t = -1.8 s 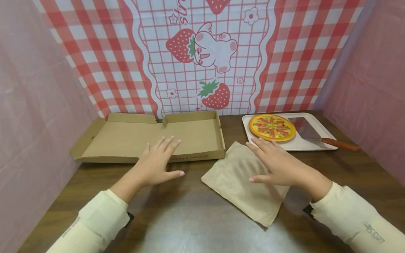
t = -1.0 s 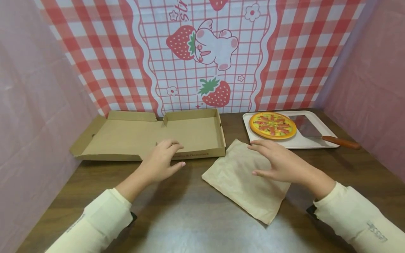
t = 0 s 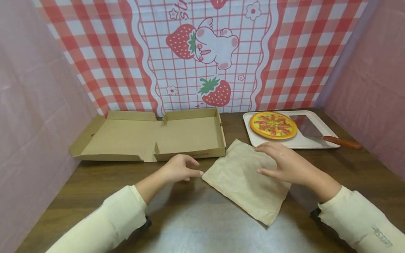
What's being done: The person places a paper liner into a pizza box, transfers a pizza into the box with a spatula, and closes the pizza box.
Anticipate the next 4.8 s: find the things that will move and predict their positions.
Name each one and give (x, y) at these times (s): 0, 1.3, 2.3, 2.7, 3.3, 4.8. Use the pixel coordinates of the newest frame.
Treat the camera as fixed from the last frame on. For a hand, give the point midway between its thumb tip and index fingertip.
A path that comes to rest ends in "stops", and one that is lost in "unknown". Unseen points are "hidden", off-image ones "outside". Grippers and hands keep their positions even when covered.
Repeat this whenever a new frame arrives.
brown paper liner sheet: (247, 180) (248, 181) (254, 182) (251, 177) (248, 158) (239, 137)
left hand: (205, 169) (211, 176) (213, 175) (208, 172) (207, 162) (202, 154)
right hand: (259, 161) (264, 160) (267, 160) (271, 156) (285, 145) (274, 144)

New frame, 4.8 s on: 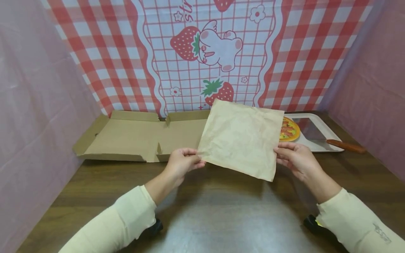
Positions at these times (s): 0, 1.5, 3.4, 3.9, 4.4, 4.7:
brown paper liner sheet: (242, 138) (227, 144) (209, 133) (203, 131) (201, 130) (199, 128)
left hand: (205, 155) (198, 142) (180, 133) (175, 132) (174, 130) (171, 128)
right hand: (277, 146) (265, 144) (243, 142) (231, 145) stops

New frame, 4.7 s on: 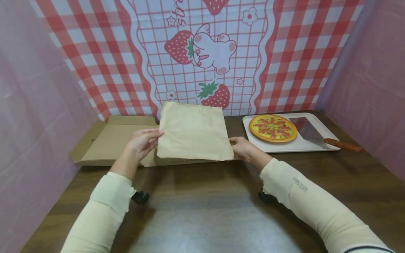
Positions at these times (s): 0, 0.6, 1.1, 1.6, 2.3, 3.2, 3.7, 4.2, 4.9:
brown paper liner sheet: (194, 131) (190, 133) (186, 132) (186, 130) (186, 126) (192, 130) (192, 135) (192, 137) (191, 139)
left hand: (167, 131) (163, 129) (161, 128) (161, 126) (163, 123) (171, 123) (174, 125) (172, 127) (166, 133)

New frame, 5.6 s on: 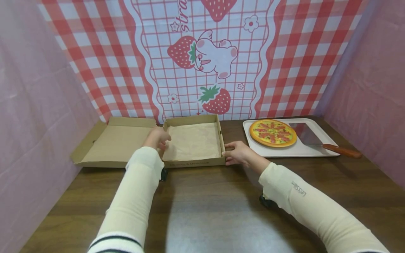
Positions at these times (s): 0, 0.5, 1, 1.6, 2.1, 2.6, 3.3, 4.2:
left hand: (172, 137) (174, 138) (174, 141) (183, 136) (194, 148) (200, 152) (210, 158) (231, 162)
right hand: (226, 150) (226, 150) (227, 149) (233, 145) (239, 150) (244, 153) (251, 154) (276, 147)

